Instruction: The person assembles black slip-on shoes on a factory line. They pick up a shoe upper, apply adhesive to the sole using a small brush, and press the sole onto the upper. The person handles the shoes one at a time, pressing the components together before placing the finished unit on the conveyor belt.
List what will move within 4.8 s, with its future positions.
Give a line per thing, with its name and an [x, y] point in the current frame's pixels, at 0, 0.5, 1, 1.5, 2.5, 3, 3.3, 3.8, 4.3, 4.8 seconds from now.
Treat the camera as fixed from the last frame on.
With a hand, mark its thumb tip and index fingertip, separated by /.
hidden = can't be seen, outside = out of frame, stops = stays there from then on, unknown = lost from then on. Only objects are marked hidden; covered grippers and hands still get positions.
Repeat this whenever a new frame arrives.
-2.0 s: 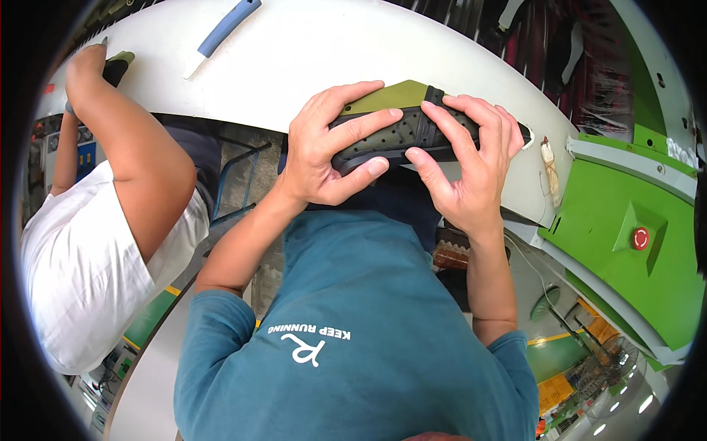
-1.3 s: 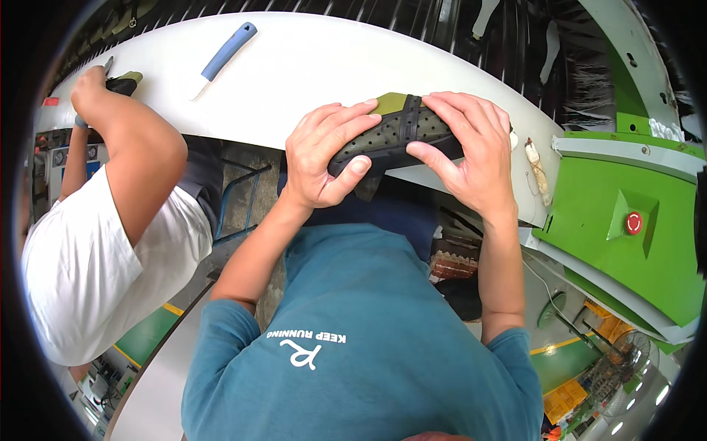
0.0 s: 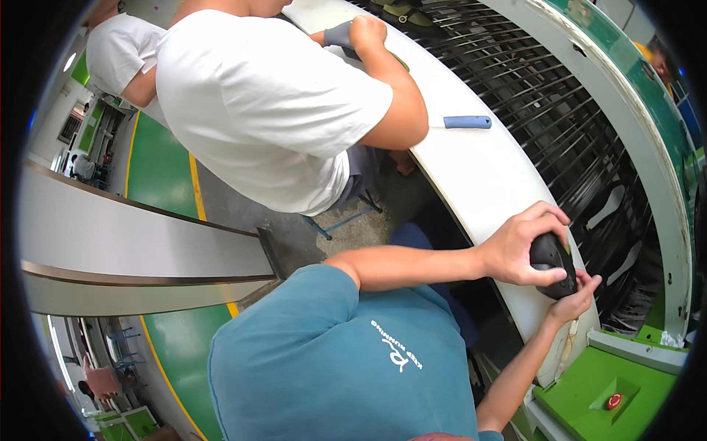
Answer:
olive and black shoe with sole: [552, 262] [571, 286] [548, 278] [539, 287] [610, 31] [593, 20] stops
olive and black shoe upper with grey underside: [624, 262] [624, 262] [624, 262] [624, 262] [624, 262] [624, 262] [618, 249] [587, 236] [562, 251] [536, 263]
black rubber sole: hidden hidden hidden hidden hidden hidden hidden hidden [692, 283] [620, 275]
left hand: [556, 277]/[561, 242] [539, 303]/[573, 254] [530, 306]/[559, 270] [522, 305]/[554, 267] [610, 33]/[605, 4] [600, 286]/[616, 287] [589, 282]/[602, 276] [575, 227]/[581, 230] [590, 271]/[600, 259] [640, 169]/[668, 254]
right hand: [598, 279]/[574, 274] [638, 283]/[633, 287] [556, 298]/[561, 256] [559, 290]/[558, 270] [693, 221]/[692, 223] unknown

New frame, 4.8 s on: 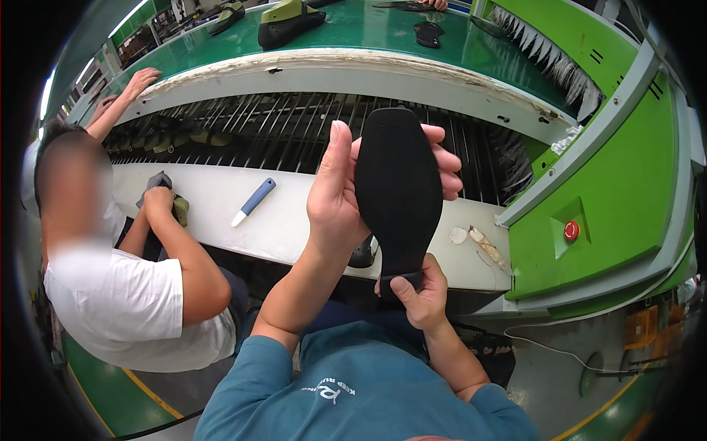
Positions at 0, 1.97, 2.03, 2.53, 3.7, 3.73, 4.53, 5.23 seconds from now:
olive and black shoe upper with grey underside: [362, 249] [403, 224] [402, 225] [394, 224] [391, 228] [392, 229] [410, 231] [413, 223]
black rubber sole: [399, 198] [418, 260] [417, 262] [422, 259] [423, 230] stops
small tape-wrapped glue brush: [487, 248] [487, 248] [487, 248] [487, 248] [517, 227] [522, 224] [484, 176] [460, 153]
left hand: [324, 124]/[432, 128] [407, 210]/[419, 188] [405, 210]/[419, 190] [397, 205]/[407, 185] [389, 201]/[400, 183] [391, 202]/[402, 183] [410, 214]/[423, 190] [420, 215]/[426, 187]
right hand: [393, 282]/[397, 265] [413, 266]/[415, 259] [412, 266]/[414, 262] [425, 256]/[426, 245] [508, 223]/[509, 216] [515, 221]/[515, 212] [577, 160]/[519, 155] [565, 143]/[472, 139]

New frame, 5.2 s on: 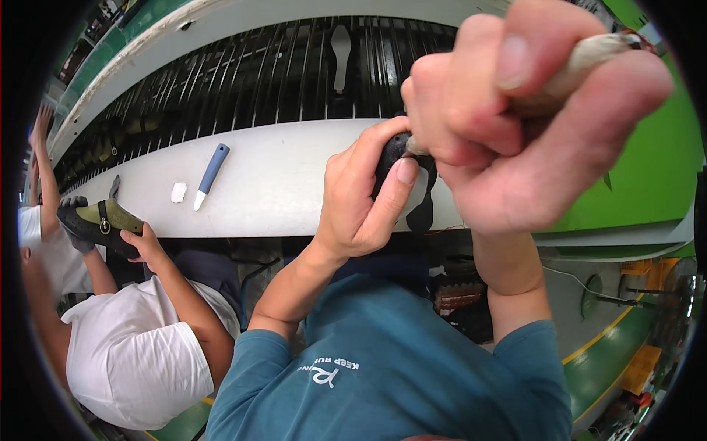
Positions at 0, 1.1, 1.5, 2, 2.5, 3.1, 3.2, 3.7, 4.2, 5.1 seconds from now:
olive and black shoe upper with grey underside: [400, 174] [397, 181] [405, 181] [393, 178] [391, 181] [403, 179] [400, 178] [429, 194] [401, 197] [397, 195]
black rubber sole: [423, 196] [423, 196] [423, 196] [423, 196] [423, 196] [423, 196] [423, 196] [423, 196] [423, 196] [409, 233]
small tape-wrapped glue brush: [519, 94] [531, 97] [522, 97] [521, 78] [521, 104] [510, 99] [510, 104] [566, 146] hidden hidden
left hand: [410, 166]/[412, 126] [405, 177]/[410, 135] [426, 181]/[422, 140] [404, 157]/[401, 120] [411, 170]/[408, 132] [416, 168]/[424, 141] [418, 165]/[425, 143] [453, 185]/[464, 168] [433, 184]/[434, 175] [426, 192]/[420, 162]
right hand: [657, 103]/[533, 62] [674, 100]/[594, 73] [658, 82]/[568, 63] [630, 82]/[540, 51] [669, 106]/[564, 87] [642, 73]/[533, 65] [639, 79]/[534, 73] [663, 152]/[632, 144] [496, 138]/[501, 125] [421, 140]/[425, 119]

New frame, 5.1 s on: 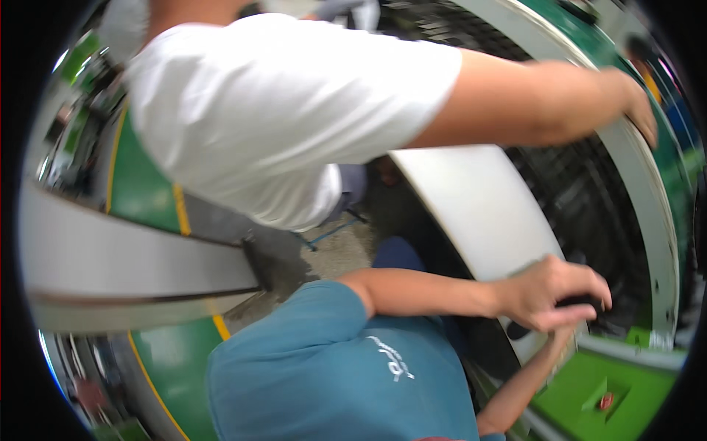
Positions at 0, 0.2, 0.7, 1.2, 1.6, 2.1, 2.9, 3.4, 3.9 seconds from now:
olive and black shoe upper with grey underside: [574, 302] [574, 292] [570, 284] [571, 280] [573, 282] [572, 281] [572, 285] [562, 292] [560, 285]
black rubber sole: [528, 323] [595, 296] [596, 330] [584, 324] [585, 322] [583, 320] [584, 324] [572, 327] [580, 326]
left hand: [585, 315]/[602, 301] [578, 302]/[600, 278] [577, 294]/[596, 272] [574, 242]/[589, 265] [566, 230]/[588, 268] [566, 228]/[587, 267] [575, 291]/[586, 273] [569, 308]/[579, 290] [570, 303]/[581, 287]
right hand: [564, 281]/[575, 272] [595, 298]/[600, 287] [570, 331]/[565, 334] [559, 315]/[545, 321] [561, 311]/[545, 317] [560, 311]/[544, 315] [554, 314]/[539, 322] [545, 321]/[533, 332] [545, 313]/[534, 322]

